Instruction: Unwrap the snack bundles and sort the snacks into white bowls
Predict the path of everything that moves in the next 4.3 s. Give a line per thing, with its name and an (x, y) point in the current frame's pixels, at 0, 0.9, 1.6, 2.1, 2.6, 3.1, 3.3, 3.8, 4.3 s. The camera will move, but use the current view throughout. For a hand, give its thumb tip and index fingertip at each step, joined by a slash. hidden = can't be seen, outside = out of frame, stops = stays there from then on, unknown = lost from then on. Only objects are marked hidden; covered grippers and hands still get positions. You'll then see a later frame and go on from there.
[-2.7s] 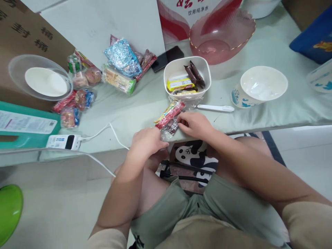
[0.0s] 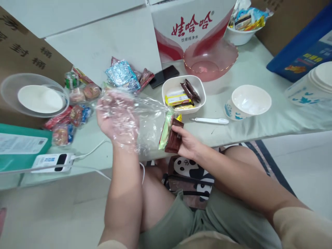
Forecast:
bunch of wrapped snack bars: (172, 134) (162, 148) (192, 108) (180, 95) stops
clear plastic wrap: (139, 123) (120, 134) (126, 133) (130, 132) (160, 121) (182, 119) (184, 115) (182, 122) (186, 106)
left hand: (100, 94)/(123, 92) (89, 109)/(111, 107) unknown
right hand: (167, 128)/(166, 127) (164, 145)/(153, 140) (179, 126)/(176, 97) (164, 126)/(159, 97) (184, 104)/(179, 117) (212, 91)/(207, 101) (220, 88)/(211, 99) (203, 101)/(201, 106) (224, 88)/(219, 98)

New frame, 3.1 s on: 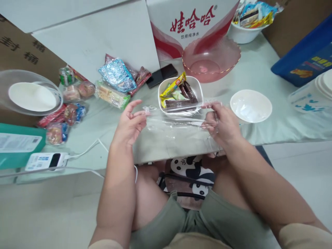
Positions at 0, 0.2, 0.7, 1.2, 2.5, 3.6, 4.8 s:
clear plastic wrap: (176, 124) (179, 121) (177, 127) (182, 110) (186, 124) (184, 117) (192, 119)
left hand: (149, 117)/(141, 103) (143, 106)/(145, 107) (158, 117)/(156, 120) (125, 109)/(126, 118) (155, 123)/(154, 116) (143, 112)/(136, 109) (142, 114)/(140, 118)
right hand: (209, 98)/(203, 107) (217, 95)/(208, 104) (199, 107)/(198, 111) (222, 95)/(217, 104) (224, 103)/(213, 111) (243, 97)/(232, 108) (231, 103)/(220, 111)

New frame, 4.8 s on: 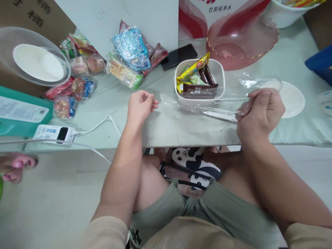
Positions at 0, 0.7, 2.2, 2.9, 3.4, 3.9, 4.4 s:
clear plastic wrap: (213, 105) (207, 102) (240, 184) (214, 144) (221, 137) (223, 129) (229, 127)
left hand: (156, 95)/(153, 99) (162, 93)/(159, 99) (202, 131)/(197, 115) (180, 122)/(181, 120) (182, 115)/(174, 116) (184, 99)/(178, 106) (173, 90)/(178, 105)
right hand: (268, 87)/(249, 98) (266, 88)/(248, 99) (323, 127)/(290, 137) (280, 115)/(265, 125) (278, 123)/(266, 133) (264, 125)/(264, 138) (285, 116)/(276, 121)

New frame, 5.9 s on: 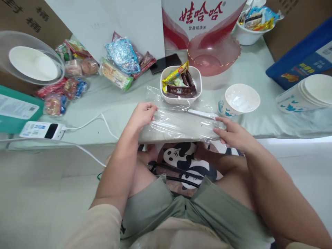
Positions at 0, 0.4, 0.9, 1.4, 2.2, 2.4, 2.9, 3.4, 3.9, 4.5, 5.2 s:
clear plastic wrap: (183, 123) (184, 123) (184, 116) (182, 120) (177, 124) (175, 125) (179, 127) (185, 125) (177, 125) (182, 117) (179, 129)
left hand: (156, 108)/(158, 111) (159, 106)/(160, 107) (160, 107)/(160, 108) (158, 107)/(159, 108) (156, 106)/(157, 108) (135, 94)/(126, 94) (185, 154)/(196, 143) (164, 123)/(165, 126) (151, 131)/(156, 132) (156, 101)/(157, 105) (152, 129)/(146, 129)
right hand: (212, 128)/(212, 119) (215, 128)/(216, 122) (182, 142)/(174, 134) (173, 137)/(159, 127) (167, 146)/(155, 136) (170, 139)/(160, 128) (192, 122)/(191, 111) (210, 138)/(200, 120) (201, 124)/(201, 130) (209, 116)/(205, 124) (212, 120)/(220, 109)

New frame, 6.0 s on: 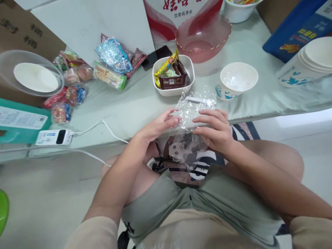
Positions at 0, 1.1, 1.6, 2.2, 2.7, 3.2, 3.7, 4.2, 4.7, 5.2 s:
clear plastic wrap: (189, 124) (195, 107) (205, 104) (206, 111) (212, 99) (204, 97) (233, 73) hidden hidden hidden
white paper bowl with blue print: (237, 80) (237, 80) (237, 80) (237, 80) (237, 80) (237, 80) (237, 80) (237, 80) (221, 82) (237, 74)
left hand: (179, 119)/(179, 110) (190, 116)/(189, 114) (203, 105)/(195, 99) (200, 107)/(195, 108) (203, 100)/(203, 95) (198, 101)/(195, 97) (191, 99)/(190, 100) (185, 94)/(182, 100) (164, 92)/(164, 87) (163, 95)/(164, 94)
right hand: (196, 130)/(191, 134) (204, 116)/(200, 116) (205, 106)/(205, 110) (218, 96)/(210, 115) (204, 102)/(205, 100) (212, 96)/(211, 94) (235, 74)/(236, 74) unknown

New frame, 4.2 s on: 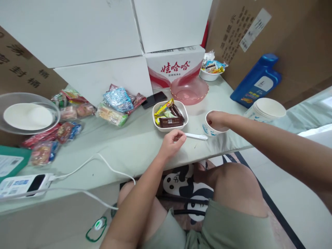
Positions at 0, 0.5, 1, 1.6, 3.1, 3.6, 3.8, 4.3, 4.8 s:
pink translucent bowl: (189, 91) (189, 91) (189, 91) (189, 91) hidden (175, 69) (105, 81) (80, 141) (73, 153)
white paper bowl with blue print: (215, 124) (213, 125) (221, 118) (222, 121) (222, 121) (222, 121) (222, 121) hidden hidden
left hand: (187, 137)/(184, 140) (167, 132)/(167, 128) (164, 132)/(165, 131) (160, 136)/(160, 136) (161, 130)/(163, 140) (159, 139)/(162, 147) (156, 150)/(159, 155) (156, 149)/(159, 144) (151, 147)/(152, 145)

